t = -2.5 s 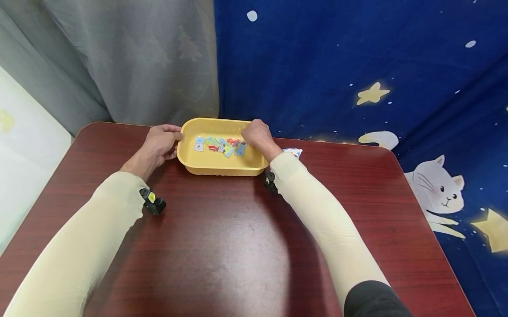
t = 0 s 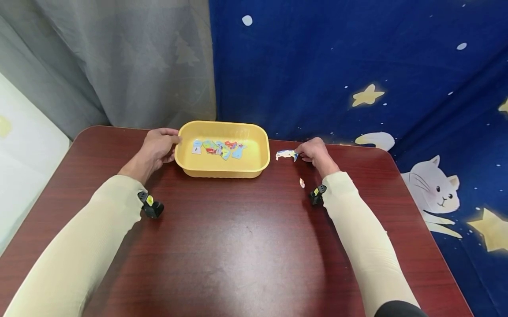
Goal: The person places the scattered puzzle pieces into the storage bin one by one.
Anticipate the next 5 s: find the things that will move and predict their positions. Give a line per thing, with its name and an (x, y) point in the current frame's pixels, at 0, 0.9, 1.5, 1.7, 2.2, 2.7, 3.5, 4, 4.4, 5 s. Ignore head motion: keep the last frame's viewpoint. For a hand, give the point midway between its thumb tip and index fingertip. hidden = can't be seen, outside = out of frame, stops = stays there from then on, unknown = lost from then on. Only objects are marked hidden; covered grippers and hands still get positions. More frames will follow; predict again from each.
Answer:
large white and blue fish-shaped puzzle piece: (287, 154) (283, 155) (284, 155) (284, 155) (284, 154) (289, 149) (295, 129) (282, 132) (266, 135) (251, 137)
right hand: (293, 151) (290, 157) (290, 156) (290, 157) (290, 158) (294, 152) (300, 131) (287, 132) (272, 134) (258, 135)

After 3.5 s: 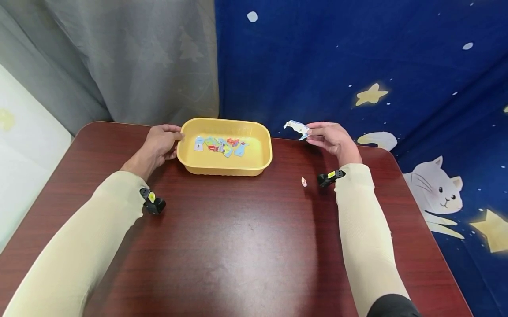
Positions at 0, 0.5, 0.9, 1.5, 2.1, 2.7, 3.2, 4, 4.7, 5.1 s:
large white and blue fish-shaped puzzle piece: (298, 128) (284, 130) (268, 133) (254, 134) (235, 140) (218, 148) (211, 153) (207, 157) stops
right hand: (303, 129) (290, 130) (274, 133) (260, 133) (242, 137) (226, 145) (217, 150) (214, 154) (218, 154) (224, 138)

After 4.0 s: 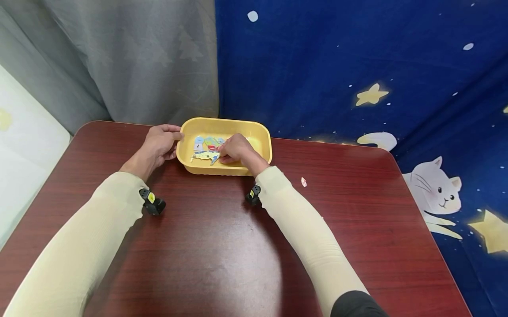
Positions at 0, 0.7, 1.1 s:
right hand: (213, 154) (218, 154) (224, 137)

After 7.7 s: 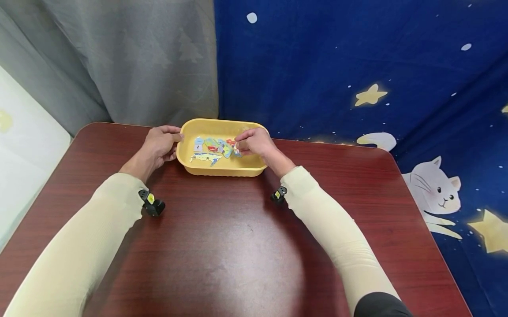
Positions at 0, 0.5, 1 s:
tiny orange and white puzzle piece: (237, 148) (225, 155) (224, 161)
right hand: (231, 143) (220, 151) (218, 157)

